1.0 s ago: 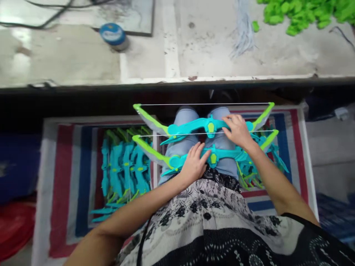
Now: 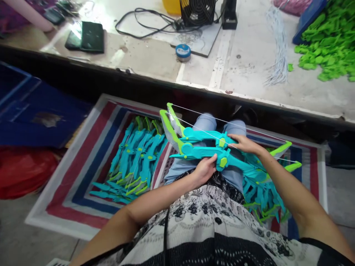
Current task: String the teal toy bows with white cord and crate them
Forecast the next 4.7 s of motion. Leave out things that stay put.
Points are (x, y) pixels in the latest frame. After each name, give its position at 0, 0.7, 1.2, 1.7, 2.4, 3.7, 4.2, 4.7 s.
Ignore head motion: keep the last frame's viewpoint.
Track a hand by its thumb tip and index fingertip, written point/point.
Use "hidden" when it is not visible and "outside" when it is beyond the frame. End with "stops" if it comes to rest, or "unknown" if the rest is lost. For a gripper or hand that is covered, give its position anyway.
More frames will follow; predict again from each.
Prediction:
teal toy bow with green tips: (222, 140) (223, 140) (223, 133) (145, 157) (127, 146) (133, 151) (133, 152) (130, 151)
teal toy bow with green tips: (223, 159) (217, 170) (224, 139) (135, 162) (115, 153) (124, 146) stops
left hand: (220, 152)/(222, 155) (210, 158)/(221, 153) (214, 138)/(220, 134) (134, 165)/(132, 158) (115, 154)/(110, 155) (130, 153)/(126, 150) (130, 154)/(127, 152) (130, 155)/(124, 151)
right hand: (227, 145)/(223, 135) (256, 147)/(253, 143) (285, 149)/(285, 141) (207, 98)/(203, 96) (130, 78)/(120, 65) unknown

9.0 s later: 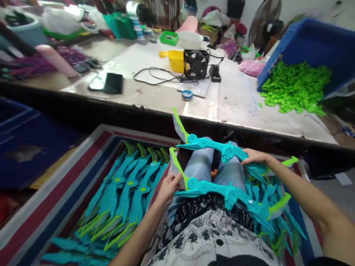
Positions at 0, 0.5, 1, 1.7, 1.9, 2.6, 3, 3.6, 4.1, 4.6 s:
teal toy bow with green tips: (227, 151) (214, 150) (221, 152) (219, 154) (220, 154) (223, 155) (223, 157) stops
teal toy bow with green tips: (230, 195) (223, 183) stops
small green plastic cap: (260, 105) (260, 105) (260, 105) (268, 106) (258, 132) (224, 155) (224, 159) (224, 154) (224, 160) (225, 160)
left hand: (184, 173)/(181, 176) (179, 172)/(174, 179) (182, 154)/(174, 162) (224, 151)/(221, 147) (225, 151)/(221, 144) (224, 150)/(225, 151) (229, 153)/(226, 152) (228, 152)/(226, 150) (228, 154)/(231, 152) (228, 155)/(225, 149)
right hand: (240, 164)/(236, 159) (228, 158)/(220, 142) (261, 116)/(258, 117) (267, 107)/(266, 109) (259, 133)/(257, 132) (224, 154)/(224, 153) (225, 155)/(224, 152) (226, 156)/(226, 152) (224, 160)/(226, 158) (224, 156)/(224, 159)

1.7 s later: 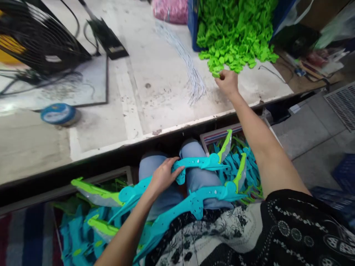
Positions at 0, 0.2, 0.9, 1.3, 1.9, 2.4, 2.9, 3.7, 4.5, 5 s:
teal toy bow with green tips: (180, 169) (181, 169) (185, 168) (186, 170) (186, 169) (188, 172) (188, 170) (185, 165) (187, 164) (189, 165)
small green plastic cap: (216, 75) (213, 127) (185, 170) (187, 174) (186, 167) (188, 174) (188, 175) (185, 169) (188, 166) (190, 166)
small green plastic cap: hidden hidden hidden hidden hidden hidden hidden hidden (223, 67) (210, 188)
left hand: (182, 166)/(179, 158) (182, 169)/(178, 153) (181, 168)/(186, 159) (187, 171)/(188, 160) (187, 169)/(187, 157) (186, 172)/(192, 160) (188, 172)/(186, 155) (187, 167)/(186, 161) (184, 170)/(184, 165) (196, 198)/(195, 197)
right hand: (216, 77)/(216, 80) (214, 128)/(212, 126) (184, 169)/(183, 169) (185, 170)/(184, 165) (187, 173)/(186, 164) (186, 179)/(188, 172) (181, 180)/(187, 174) (179, 177)/(185, 178) (220, 65)/(220, 65) (209, 192)/(210, 183)

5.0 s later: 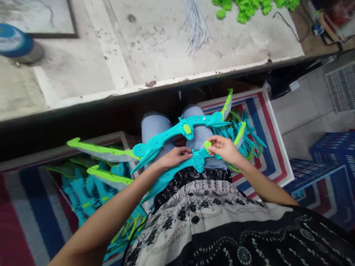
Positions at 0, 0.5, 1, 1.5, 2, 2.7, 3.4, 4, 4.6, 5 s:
teal toy bow with green tips: (186, 127) (186, 127) (186, 127) (186, 127) (184, 129) (176, 131) (177, 135) stops
teal toy bow with green tips: (198, 159) (197, 158) (196, 155) (196, 156) (184, 155) stops
small green plastic cap: (187, 129) (187, 129) (187, 129) (187, 129) (185, 130) (176, 133) hidden hidden hidden hidden
small green plastic cap: (208, 146) (198, 158) (197, 158) (196, 161) (184, 159) stops
white cord: hidden hidden hidden hidden hidden hidden (234, 55) (227, 59) (227, 58) (222, 68)
left hand: (194, 155)/(193, 156) (199, 152)/(195, 155) (198, 153)/(194, 147) (197, 157)/(195, 146) (187, 145)/(184, 139) (174, 141)/(176, 124) (224, 92)/(230, 91) (227, 94)/(229, 92) (229, 94)/(230, 92) (232, 95)/(231, 92)
right hand: (207, 148)/(208, 142) (198, 160)/(196, 155) (195, 158)/(201, 153) (191, 163)/(193, 158) (178, 166)/(187, 167) unknown

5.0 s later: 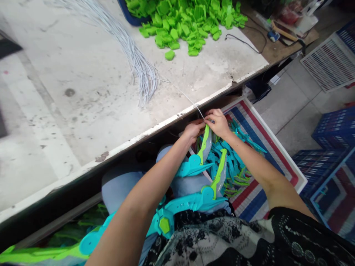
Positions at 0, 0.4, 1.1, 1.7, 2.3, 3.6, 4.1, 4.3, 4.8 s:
teal toy bow with green tips: (160, 188) (161, 190) (167, 184) (165, 191) (165, 191) (159, 208) (156, 212) stops
small green plastic cap: hidden hidden (167, 187) (164, 196) (164, 196) hidden hidden hidden hidden
white cord: (190, 100) (192, 102) (175, 144) (139, 173) (144, 176) (133, 203) (127, 211) (127, 210) (123, 215)
left hand: (209, 124)/(207, 121) (208, 129)/(207, 129) (132, 163)/(139, 159) (68, 212)/(80, 203) (31, 244)/(12, 245) outside outside outside outside
right hand: (205, 120)/(203, 121) (206, 128)/(204, 124) (214, 130)/(213, 121) (190, 133)/(187, 129) (82, 208)/(87, 210) outside outside outside outside

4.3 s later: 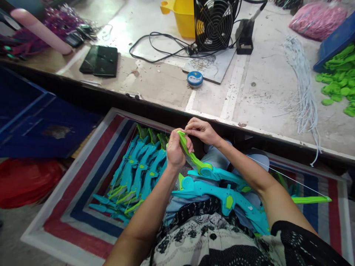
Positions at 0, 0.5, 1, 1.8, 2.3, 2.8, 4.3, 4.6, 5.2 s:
teal toy bow with green tips: (236, 179) (236, 179) (236, 179) (236, 178) (236, 178) (236, 178) (235, 176) (236, 177) (248, 182)
white cord: (266, 166) (267, 166) (267, 167) (266, 167) (267, 167) (267, 168) (242, 153) (243, 155) (250, 158)
left hand: (176, 129)/(184, 132) (176, 130)/(182, 134) (178, 130)/(184, 133) (176, 130)/(184, 132) (177, 129)/(184, 133) (177, 129)/(184, 133) (177, 125)/(178, 129) (183, 131)/(181, 127) (190, 122)/(190, 126)
right hand: (185, 132)/(185, 133) (185, 131)/(185, 133) (187, 132)/(186, 134) (186, 132)/(186, 133) (187, 131)/(186, 133) (187, 132)/(186, 134) (179, 129)/(177, 131) (182, 130)/(181, 133) (191, 129)/(189, 131)

